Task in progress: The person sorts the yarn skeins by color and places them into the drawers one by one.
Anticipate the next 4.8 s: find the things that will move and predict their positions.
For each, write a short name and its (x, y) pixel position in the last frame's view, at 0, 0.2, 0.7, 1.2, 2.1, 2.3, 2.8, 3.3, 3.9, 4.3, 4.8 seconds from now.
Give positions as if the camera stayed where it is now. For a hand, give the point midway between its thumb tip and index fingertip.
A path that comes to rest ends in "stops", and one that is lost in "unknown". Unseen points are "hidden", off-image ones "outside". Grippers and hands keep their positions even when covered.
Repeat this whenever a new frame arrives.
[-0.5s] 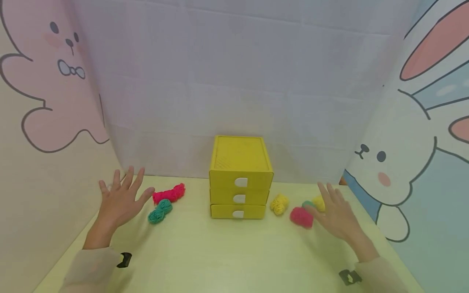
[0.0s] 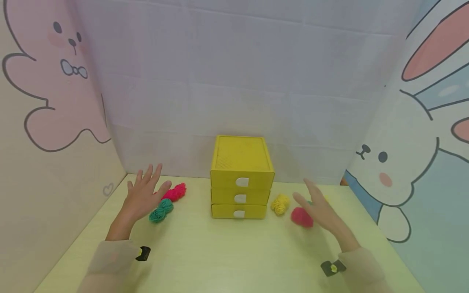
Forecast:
left hand: (164, 174) (173, 171) (197, 161) (211, 159) stops
right hand: (299, 186) (294, 182) (280, 168) (274, 161) (268, 160) (267, 160) (269, 170) (264, 195) (243, 190) (239, 183) (237, 181)

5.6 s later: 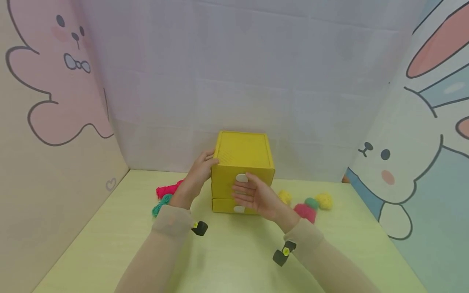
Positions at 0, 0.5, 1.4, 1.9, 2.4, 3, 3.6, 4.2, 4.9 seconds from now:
yellow top drawer with white handle: (243, 175) (243, 177) (243, 182) (243, 186) (243, 189) stops
right hand: (239, 179) (239, 183) (239, 191) (239, 200) (239, 205) (251, 219) (284, 229) (301, 212) (300, 216)

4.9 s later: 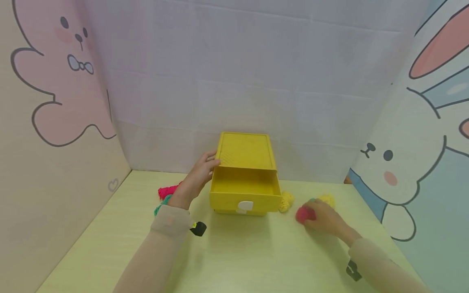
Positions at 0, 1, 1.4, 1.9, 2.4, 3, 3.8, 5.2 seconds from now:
short plump pink yarn skein: (306, 214) (307, 214) (307, 199) (298, 176) (260, 174) (235, 180) (229, 187) (230, 188)
right hand: (302, 217) (302, 216) (301, 201) (291, 179) (254, 176) (229, 182) (224, 187) (273, 143)

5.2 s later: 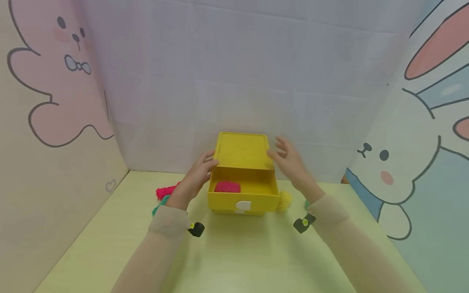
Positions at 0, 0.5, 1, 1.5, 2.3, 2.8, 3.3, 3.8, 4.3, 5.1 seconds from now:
long bright pink yarn skein: (167, 192) (167, 192) (167, 192) (167, 192) (167, 192) (167, 192) (167, 192) (178, 190) (181, 175) (207, 154)
left hand: (216, 156) (216, 155) (215, 156) (216, 155) (197, 156) (181, 175) (175, 188) (178, 192) (179, 177) (203, 156)
right hand: (271, 143) (271, 152) stops

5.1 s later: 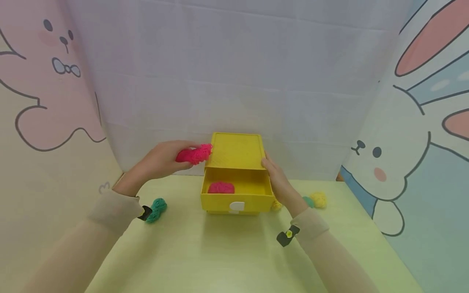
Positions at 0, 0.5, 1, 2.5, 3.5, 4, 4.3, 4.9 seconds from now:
long bright pink yarn skein: (193, 155) (225, 164) (239, 175) (251, 188) (245, 185) stops
left hand: (195, 157) (225, 167) (240, 179) (250, 189) (223, 171) (210, 183) (210, 194) (222, 211)

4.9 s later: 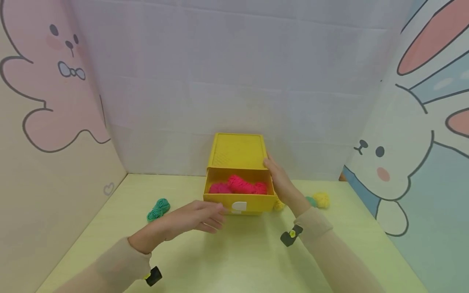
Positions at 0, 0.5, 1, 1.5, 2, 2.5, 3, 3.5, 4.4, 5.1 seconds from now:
yellow top drawer with white handle: (240, 191) (239, 191) (239, 188) (239, 184) (238, 180) stops
left hand: (224, 211) (237, 209) (241, 207) (241, 197) (240, 187) (240, 182) (240, 181) (239, 183) (237, 198) (240, 197)

